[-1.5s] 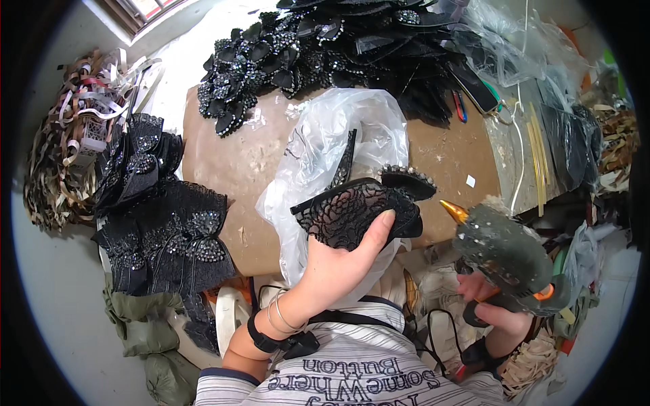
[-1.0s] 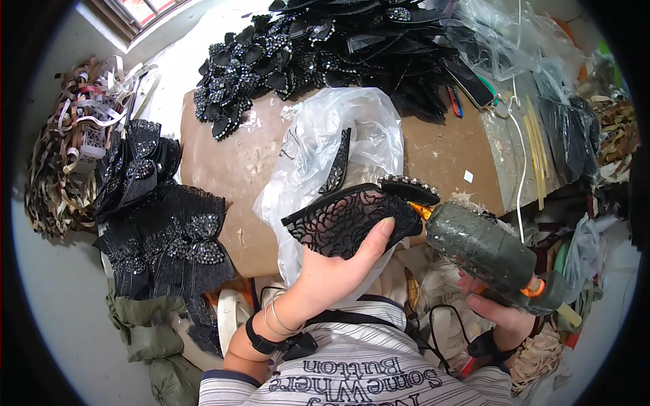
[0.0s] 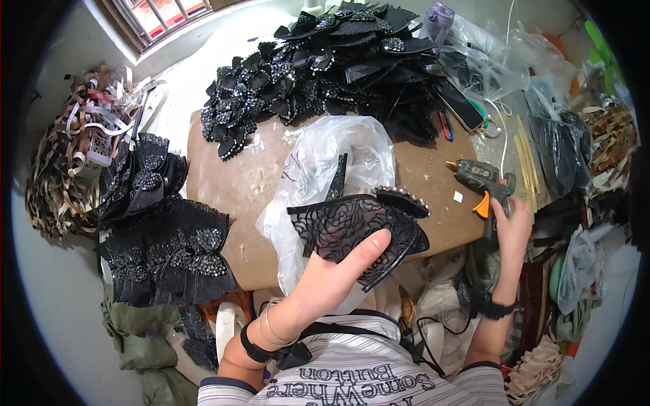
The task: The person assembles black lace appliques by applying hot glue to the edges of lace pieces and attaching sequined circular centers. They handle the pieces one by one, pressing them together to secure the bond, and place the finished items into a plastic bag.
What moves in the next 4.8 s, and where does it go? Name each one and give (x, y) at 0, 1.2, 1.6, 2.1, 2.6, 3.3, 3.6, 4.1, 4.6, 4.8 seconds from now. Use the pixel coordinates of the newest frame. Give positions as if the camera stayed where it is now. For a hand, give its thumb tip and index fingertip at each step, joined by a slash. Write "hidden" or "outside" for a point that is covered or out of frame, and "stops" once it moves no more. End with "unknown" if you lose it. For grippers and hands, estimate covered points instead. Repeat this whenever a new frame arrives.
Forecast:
black lace sequined bow: (364, 228) (435, 211) (425, 229) (436, 227) (432, 217) (444, 212) (438, 209) (449, 207) (447, 210) (437, 212)
black lace sequined bow: hidden (321, 18) (335, 27) (202, 27) (267, 251) (284, 254) (328, 239) (327, 242) (343, 244) (349, 239)
left hand: (383, 240)/(388, 220) (311, 28)/(302, 25) (338, 35)/(326, 28) (183, 29)/(202, 15) (271, 266)/(279, 230) (287, 278)/(298, 249) (319, 245)/(331, 215) (314, 247)/(323, 223) (334, 249)/(341, 227) (338, 245)/(347, 226)
right hand: (494, 205)/(505, 196) (438, 208)/(433, 201) (429, 220)/(426, 215) (440, 217)/(436, 214) (433, 205)/(440, 214) (439, 200)/(437, 201) (441, 198)/(462, 182) (446, 198)/(461, 167) (446, 201)/(461, 168) (441, 203)/(462, 167)

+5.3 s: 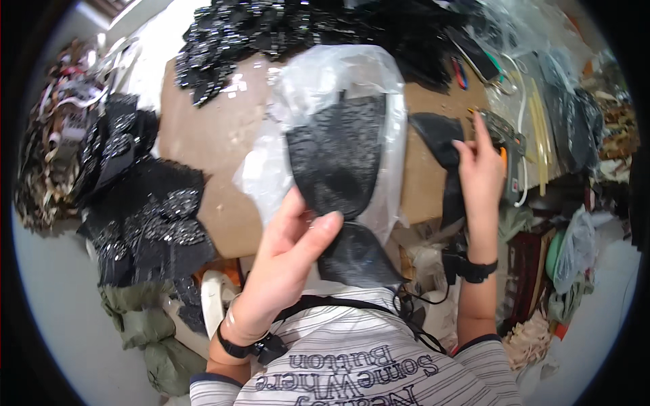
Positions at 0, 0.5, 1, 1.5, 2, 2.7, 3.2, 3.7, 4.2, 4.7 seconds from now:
black lace sequined bow: (343, 208) (381, 251) (365, 249) (346, 242) (343, 239) (326, 207) (344, 194) (245, 167) stops
black lace sequined bow: hidden hidden hidden hidden hidden hidden hidden outside outside (290, 146)
left hand: (333, 216)/(332, 174) (347, 258)/(346, 256) (353, 306)/(350, 230) (344, 292)/(337, 179) (347, 240)/(334, 200) (324, 216)/(326, 189) (308, 237)/(278, 180) (302, 225)/(283, 173) (249, 135)/(285, 109) (253, 170)/(297, 139)
right hand: (461, 144)/(481, 115) (362, 240)/(363, 202) (379, 230)/(361, 203) (396, 181)/(361, 213) (390, 189)/(349, 199) (388, 198)/(360, 174) (360, 160)/(387, 142) outside outside (395, 167)/(379, 75)

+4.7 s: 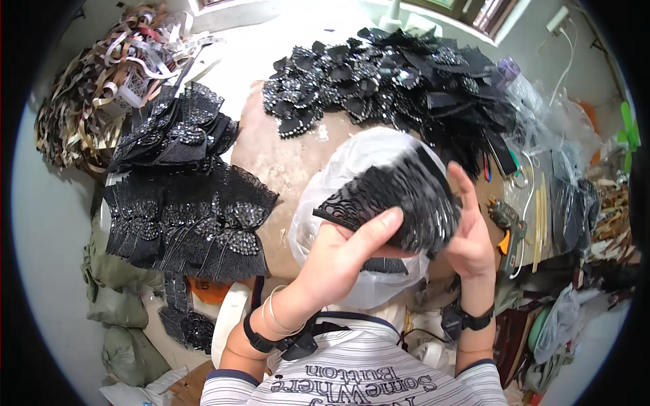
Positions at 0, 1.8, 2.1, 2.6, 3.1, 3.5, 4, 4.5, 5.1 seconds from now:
black lace sequined bow: (401, 203) (410, 240) (357, 210) (365, 190) (365, 190) (365, 190) (365, 190) hidden hidden
black lace sequined bow: hidden hidden (448, 58) (456, 76) (406, 234) (398, 228) (430, 217) (355, 212) (355, 212)
black lace sequined bow: hidden hidden hidden hidden (449, 65) (449, 65) (449, 65) (449, 65) (458, 114)
left hand: (392, 212)/(412, 201) (383, 227)/(392, 224) (366, 175)/(366, 157) (391, 175)/(377, 112) (407, 229)/(415, 194) (378, 223)/(367, 179) (394, 233)/(410, 223) (353, 208)/(343, 174) (391, 203)/(364, 138)
right hand: (452, 230)/(450, 169) (418, 259)/(433, 221) (440, 238)/(431, 223) (492, 103)/(487, 86) (418, 260)/(426, 236) (420, 273)/(420, 260) (405, 260)/(405, 241) (474, 96)/(463, 73) (482, 123)/(494, 110)

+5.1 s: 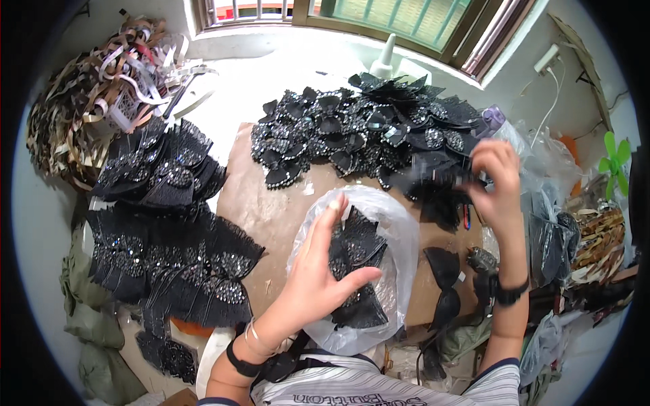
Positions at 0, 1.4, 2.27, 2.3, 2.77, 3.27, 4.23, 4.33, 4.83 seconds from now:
black lace sequined bow: (447, 178) (375, 306) (395, 320) (395, 320) (396, 317) (396, 345) (404, 320) (404, 319) (412, 311)
left hand: (377, 269)/(356, 206) (373, 293)/(391, 292) (390, 315)/(391, 307) (389, 314)/(389, 306) (390, 312)/(386, 309) (377, 356)/(390, 301) (396, 331)/(394, 326) (395, 328)/(393, 324) (389, 305)/(389, 295)
right hand: (469, 186)/(482, 175) (390, 312)/(387, 275) (392, 314)/(392, 315) (394, 315)/(393, 316) (403, 321)/(398, 318) (385, 328)/(393, 315) (400, 325)/(406, 315) (400, 324)/(407, 316) (457, 295)/(470, 281)

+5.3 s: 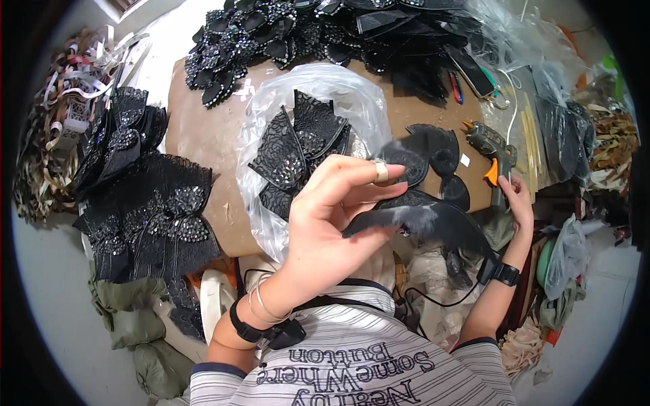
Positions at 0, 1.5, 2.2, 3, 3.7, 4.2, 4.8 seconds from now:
dark green hot glue gun: (494, 149) (463, 238) (463, 241) (511, 148) stops
black lace sequined bow: (411, 203) (339, 157) (349, 167) (421, 197) (452, 184) (457, 178) (468, 179)
left hand: (394, 219)/(390, 170) (345, 176)/(282, 146) (352, 178)/(293, 142) (397, 242)/(405, 196) (363, 237)/(343, 236) (245, 212)/(258, 190) (235, 238)/(233, 221)
right hand: (501, 177)/(506, 178) (448, 289)/(464, 249) (464, 289)/(472, 244) (506, 165)/(446, 177) (464, 196)/(444, 169) (470, 189)/(453, 166) (465, 196)/(458, 162)

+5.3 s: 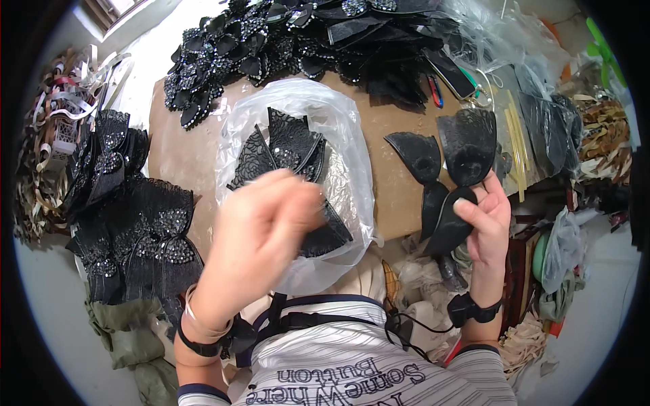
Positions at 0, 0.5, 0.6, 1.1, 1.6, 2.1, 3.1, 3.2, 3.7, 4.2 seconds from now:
black lace sequined bow: (430, 182) (429, 180) (430, 176) (441, 189) (462, 177) (444, 156) (392, 138) stops
black lace sequined bow: (464, 187) (339, 210) (340, 211) (335, 215) (415, 185) (415, 173) (380, 171) (380, 171) hidden hidden
black lace sequined bow: (367, 5) (367, 5) (367, 5) (367, 5) (367, 5) (367, 5) (374, 36) (349, 83) (319, 164) (305, 174)
left hand: (319, 204)/(307, 207) (354, 223)/(349, 208) (356, 227)/(350, 213) (356, 229)/(348, 199) (421, 202)/(416, 177) (408, 176)/(394, 158) (271, 55)/(321, 58) (278, 66)/(328, 63) (249, 149)/(285, 135) (284, 192)/(308, 173)
right hand: (458, 207)/(466, 159) (438, 165)/(447, 155) (427, 166)/(440, 153) (439, 167)/(437, 146) (456, 182)/(457, 163) (438, 139)/(436, 129) (397, 51)/(383, 3) (385, 105)/(362, 36) (378, 115)/(321, 133) (304, 216)/(282, 104)

